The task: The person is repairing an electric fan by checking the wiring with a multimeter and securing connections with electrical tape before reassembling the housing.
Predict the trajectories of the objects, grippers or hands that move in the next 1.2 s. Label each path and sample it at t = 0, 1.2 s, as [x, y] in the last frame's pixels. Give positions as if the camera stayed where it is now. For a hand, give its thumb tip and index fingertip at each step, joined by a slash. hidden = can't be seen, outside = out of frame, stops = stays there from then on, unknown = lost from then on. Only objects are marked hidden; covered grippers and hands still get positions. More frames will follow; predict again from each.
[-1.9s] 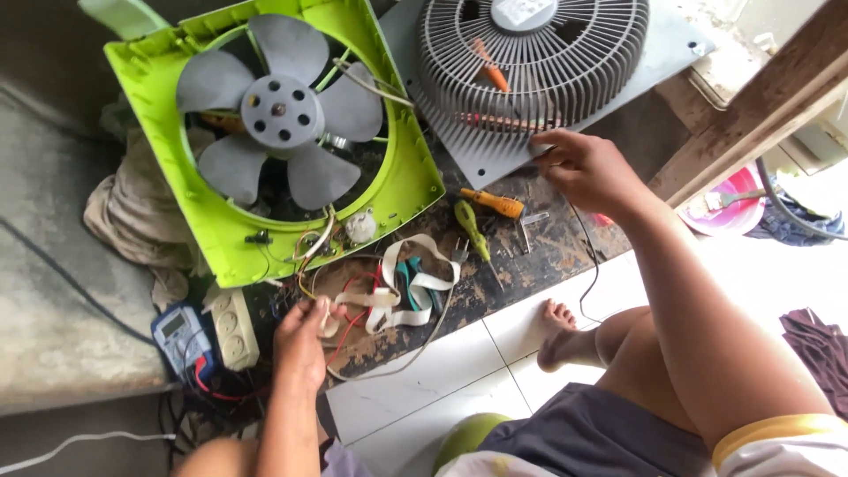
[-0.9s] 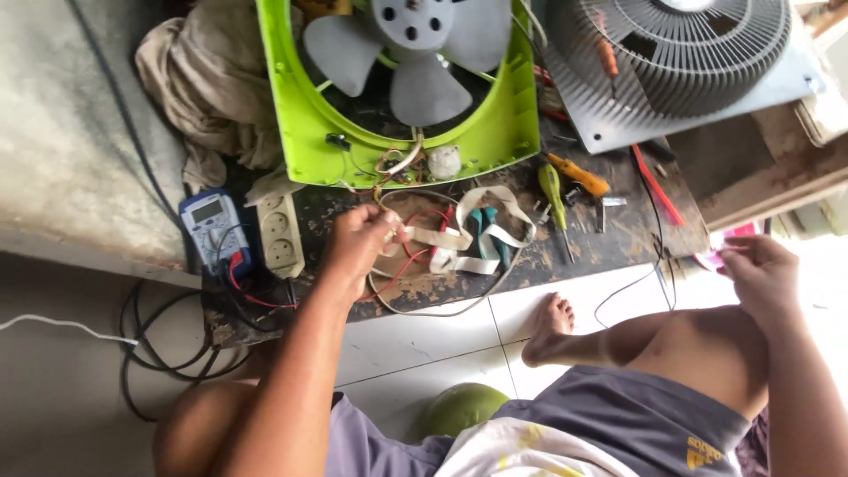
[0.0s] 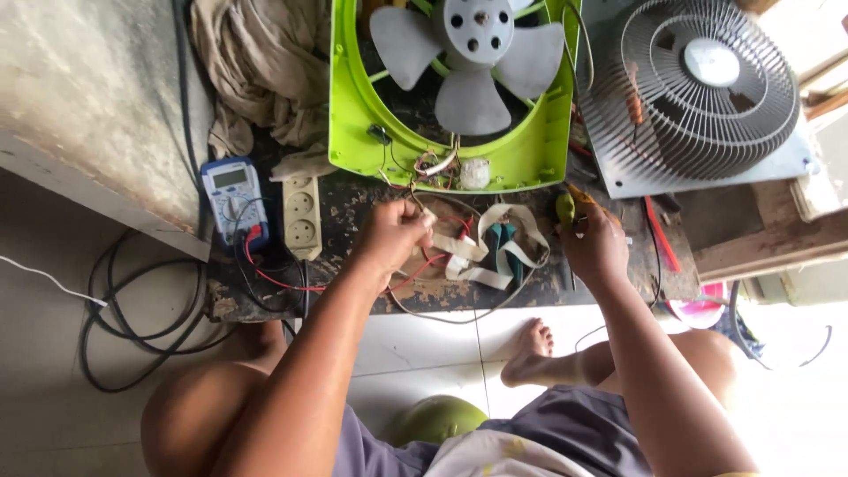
green-handled screwdriver: [566, 212] [622, 280]
left hand: [428, 220]/[427, 221] [420, 205]/[428, 225]
right hand: [561, 227]/[574, 209] [617, 286]/[630, 271]

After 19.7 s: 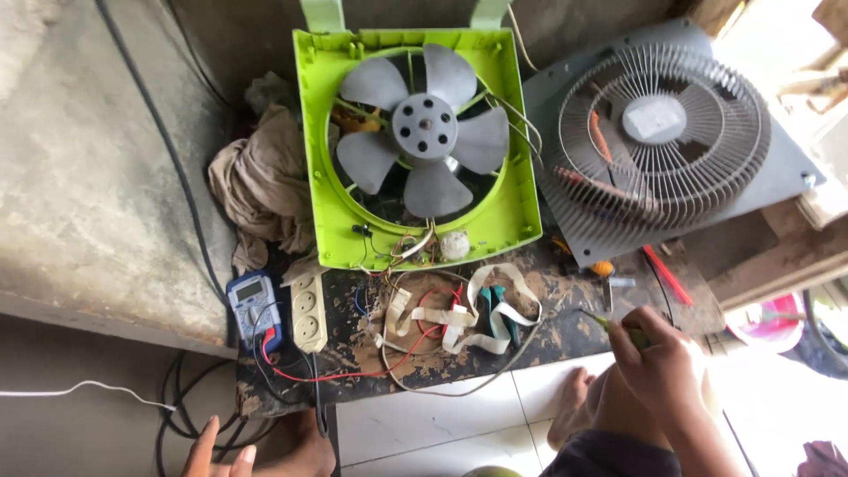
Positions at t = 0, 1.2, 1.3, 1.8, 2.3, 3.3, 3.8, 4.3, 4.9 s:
green-handled screwdriver: [628, 334] [611, 312] [616, 287] hidden hidden hidden hidden [518, 239] [517, 251]
right hand: [613, 331]/[624, 343] [614, 283]/[614, 300] [631, 255]/[616, 290] [545, 220]/[542, 250] [549, 215]/[549, 250] unknown

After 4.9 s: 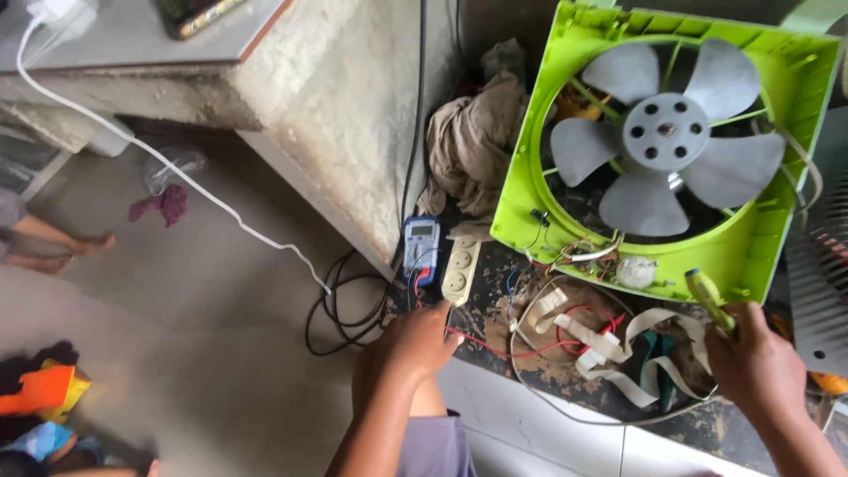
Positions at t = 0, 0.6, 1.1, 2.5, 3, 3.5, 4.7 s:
green-handled screwdriver: [710, 302] [699, 319] [696, 319] [685, 310] [683, 310] [665, 304] [670, 237]
fan power cord with thin wire ends: [514, 327] [514, 327] [514, 327] [514, 327] hidden hidden [564, 297]
left hand: [459, 334]/[446, 310] [409, 345]/[399, 314] [386, 344]/[376, 316] unknown
right hand: [715, 331]/[728, 314] [700, 346]/[715, 335] [695, 344]/[711, 331] [694, 336]/[694, 335] [688, 334]/[690, 343] [677, 324]/[678, 342] [664, 254]/[675, 261]

